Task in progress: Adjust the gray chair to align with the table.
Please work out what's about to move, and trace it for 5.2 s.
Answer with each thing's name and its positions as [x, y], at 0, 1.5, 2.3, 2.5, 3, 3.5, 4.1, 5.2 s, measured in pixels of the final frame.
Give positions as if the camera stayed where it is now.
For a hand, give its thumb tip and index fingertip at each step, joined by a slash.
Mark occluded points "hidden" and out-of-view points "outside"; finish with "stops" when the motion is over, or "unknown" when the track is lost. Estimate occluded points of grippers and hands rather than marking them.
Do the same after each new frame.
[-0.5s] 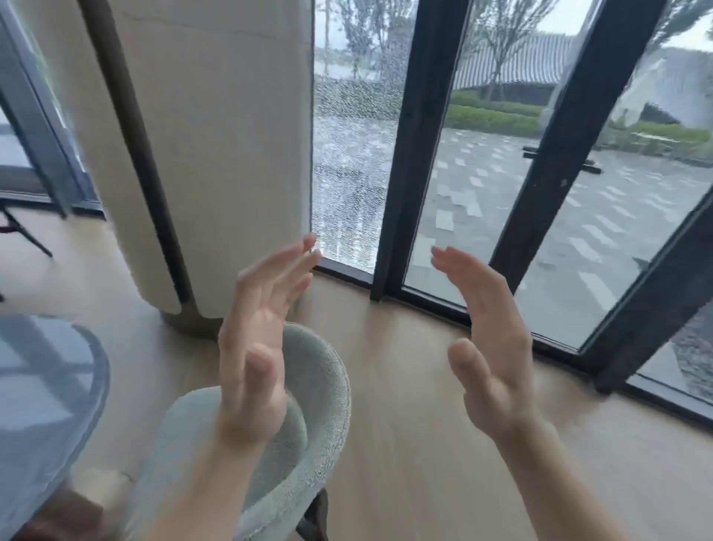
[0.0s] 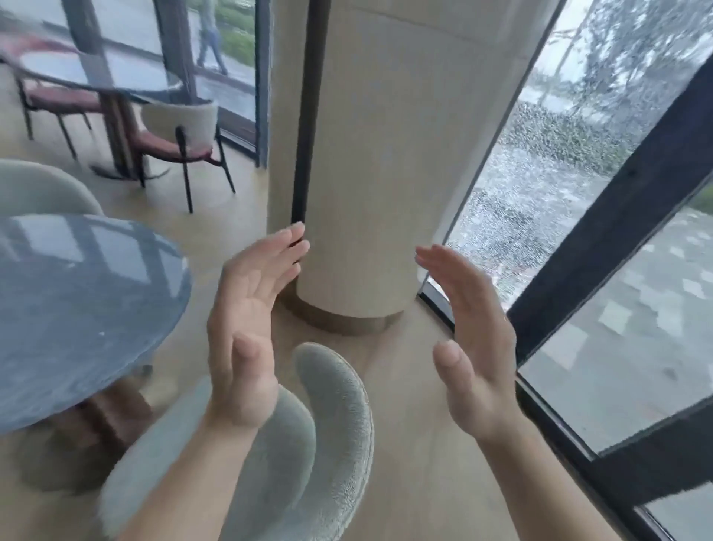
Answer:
gray upholstered armchair: [265, 457] [253, 467] outside outside [140, 519] outside outside outside
left hand: [245, 301]/[293, 225] [342, 514]/[317, 493] outside outside outside outside outside outside
right hand: [434, 321]/[430, 249] [356, 459]/[331, 464] outside outside [232, 537]/outside outside outside outside

